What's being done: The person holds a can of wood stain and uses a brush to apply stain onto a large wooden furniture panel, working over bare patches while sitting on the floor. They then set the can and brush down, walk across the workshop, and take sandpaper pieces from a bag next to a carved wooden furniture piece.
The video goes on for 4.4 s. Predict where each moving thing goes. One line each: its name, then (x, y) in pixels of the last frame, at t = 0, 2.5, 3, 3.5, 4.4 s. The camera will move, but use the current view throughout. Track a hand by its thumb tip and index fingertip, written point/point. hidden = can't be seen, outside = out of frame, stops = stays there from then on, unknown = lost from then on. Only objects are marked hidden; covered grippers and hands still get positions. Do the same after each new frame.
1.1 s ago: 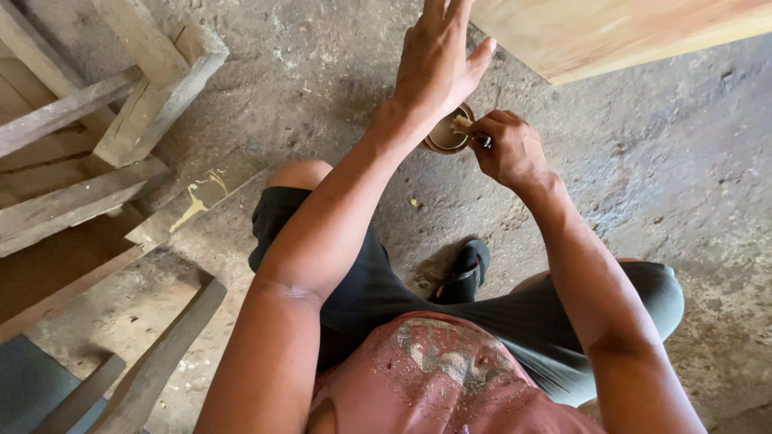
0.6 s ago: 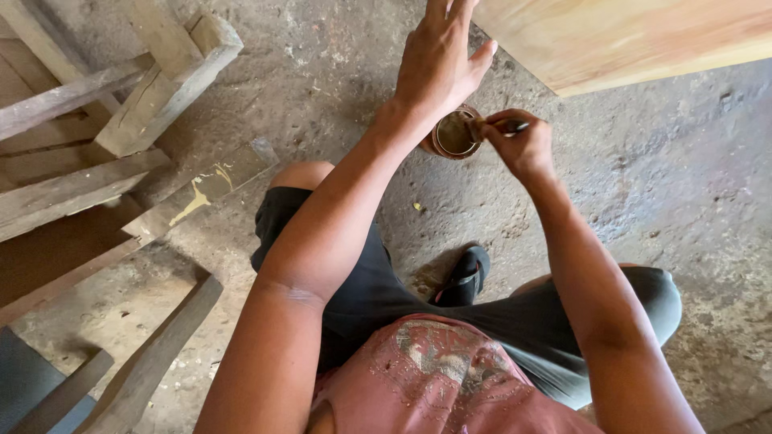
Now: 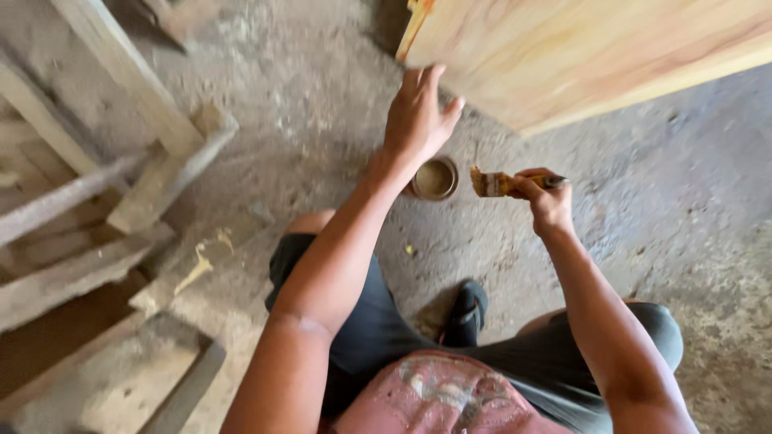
yellow-handled paintbrush: (513, 184) hidden outside (522, 67) (454, 180)
left hand: (459, 101)/(440, 65) (469, 70)/(452, 52) (473, 78)/(458, 57) (489, 93)/(475, 71) (476, 96)/(458, 79)

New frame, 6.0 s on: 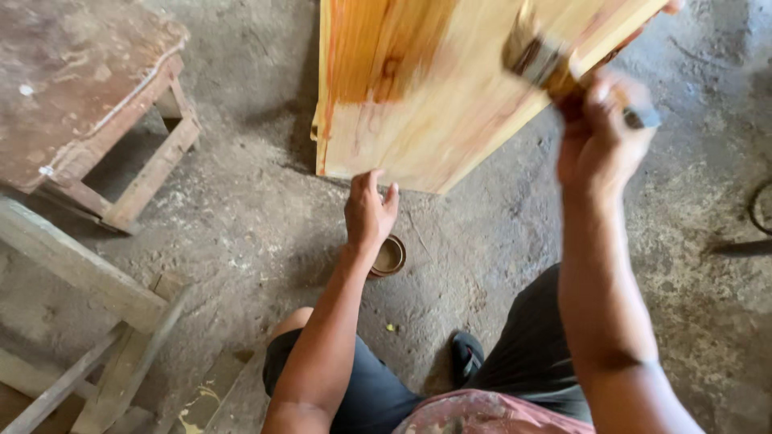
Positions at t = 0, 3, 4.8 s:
yellow-handled paintbrush: (569, 78) (534, 101) (566, 82)
left hand: (394, 186)/(380, 173) (405, 196)/(391, 203) (410, 201)/(402, 203)
right hand: (604, 87)/(605, 82) (536, 116)/(532, 118) (581, 101)/(569, 82)

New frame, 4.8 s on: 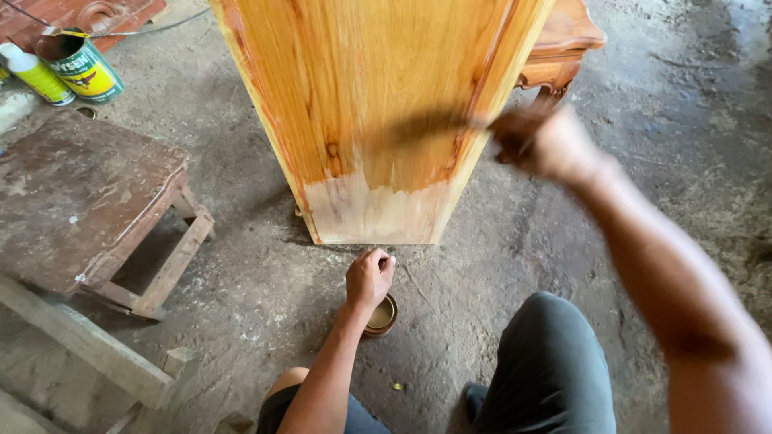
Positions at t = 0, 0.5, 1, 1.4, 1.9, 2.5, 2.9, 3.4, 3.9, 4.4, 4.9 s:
orange can of wood stain: (380, 315) (380, 315) (380, 315) (380, 315) (380, 315) (380, 315) (380, 315) (380, 315) (375, 319) (376, 309) (353, 287)
yellow-handled paintbrush: (497, 130) (479, 185) (464, 230) (399, 295) (381, 315) (413, 307) (446, 276) (373, 204) (387, 215) (396, 230) (377, 218)
left hand: (392, 257)/(386, 260) (387, 263)/(382, 266) (364, 262)/(358, 265) (357, 257)/(351, 262) (359, 253)/(351, 259) (356, 250)/(349, 256) (341, 252)/(334, 259) (337, 292)/(333, 290) (397, 336)/(350, 306) (399, 317)/(353, 296) (380, 293)/(335, 282)

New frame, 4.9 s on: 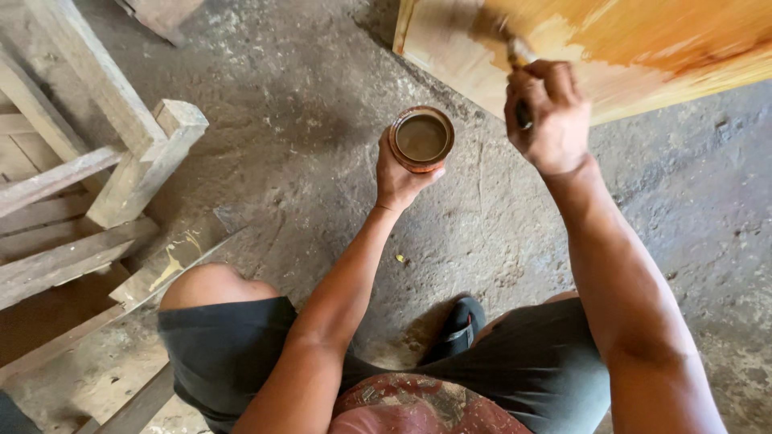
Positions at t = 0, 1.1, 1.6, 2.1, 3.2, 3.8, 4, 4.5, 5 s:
orange can of wood stain: (421, 139) (269, 60) (272, 54) (274, 53) (291, 51) (332, 57) (345, 60) (379, 70) (409, 71)
yellow-handled paintbrush: (519, 63) (417, 71) (411, 63) (415, 60) (422, 76) (477, 110) (494, 121) (535, 146) (532, 161)
left hand: (448, 164)/(401, 117) (329, 109)/(236, 47) (333, 108)/(239, 37) (335, 103)/(238, 30) (352, 102)/(256, 26) (385, 107)/(291, 22) (393, 112)/(304, 27) (415, 128)/(342, 41) (433, 126)/(372, 42)
right hand: (520, 91)/(516, 80) (413, 90)/(408, 77) (406, 77)/(400, 65) (406, 80)/(401, 65) (414, 94)/(414, 85) (401, 108)/(398, 85) (395, 106)/(391, 83) (508, 170)/(513, 162) (528, 181)/(526, 173)

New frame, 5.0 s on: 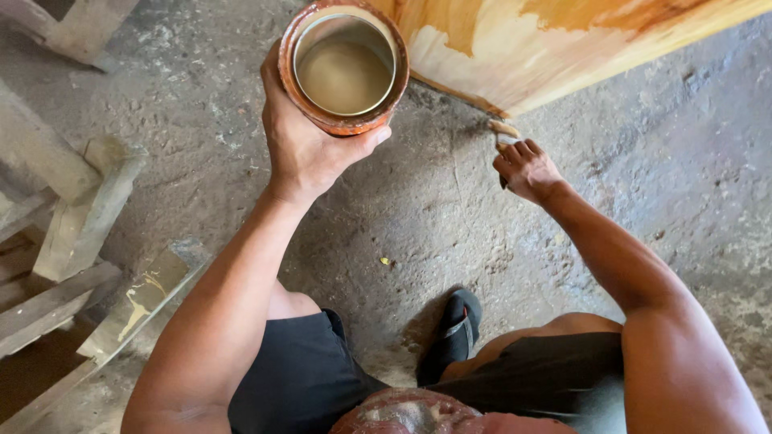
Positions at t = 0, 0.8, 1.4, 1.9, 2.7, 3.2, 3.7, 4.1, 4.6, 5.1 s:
orange can of wood stain: (345, 66) (359, 85) (353, 79) (361, 87) (370, 86) (425, 84) (425, 82) (410, 73) (363, 87) (375, 104)
yellow-handled paintbrush: (503, 140) (525, 120) (519, 128) (616, 98) outside (436, 72) (547, 76) (606, 118) (561, 105) (556, 116)
left hand: (387, 121)/(302, 40) (396, 138)/(322, 58) (390, 132)/(316, 53) (394, 138)/(331, 48) (402, 138)/(343, 43) (438, 130)/(382, 41) (445, 125)/(380, 37) (434, 126)/(370, 36) (393, 147)/(314, 51) (401, 163)/(337, 62)
right hand: (502, 161)/(499, 154) (516, 138)/(517, 134) (512, 150)/(505, 142) (579, 130)/(580, 125) (741, 70)/outside (421, 78)/(434, 47) (550, 62)/(569, 62) (637, 102)/(645, 101) (554, 126)/(548, 121) outside

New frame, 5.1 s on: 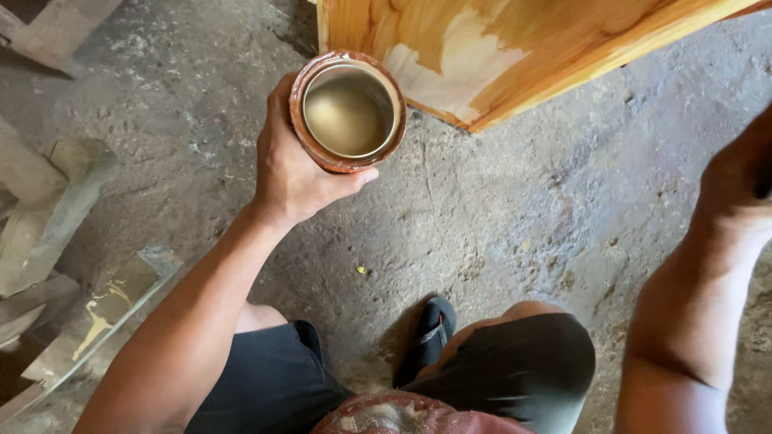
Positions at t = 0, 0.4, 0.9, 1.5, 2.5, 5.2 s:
orange can of wood stain: (347, 111) (337, 120) (340, 119) (320, 129) (322, 120) (385, 94)
yellow-handled paintbrush: (516, 130) (514, 137) (504, 142) (494, 146) (498, 104) hidden
left hand: (373, 168)/(312, 70) (364, 177)/(305, 82) (366, 174)/(311, 79) (349, 180)/(290, 92) (353, 175)/(291, 82) (403, 145)/(372, 50)
right hand: (712, 99)/(711, 98) (515, 161)/(508, 152) (703, 78)/(708, 71) (488, 169)/(482, 162) (496, 128)/(488, 113) unknown

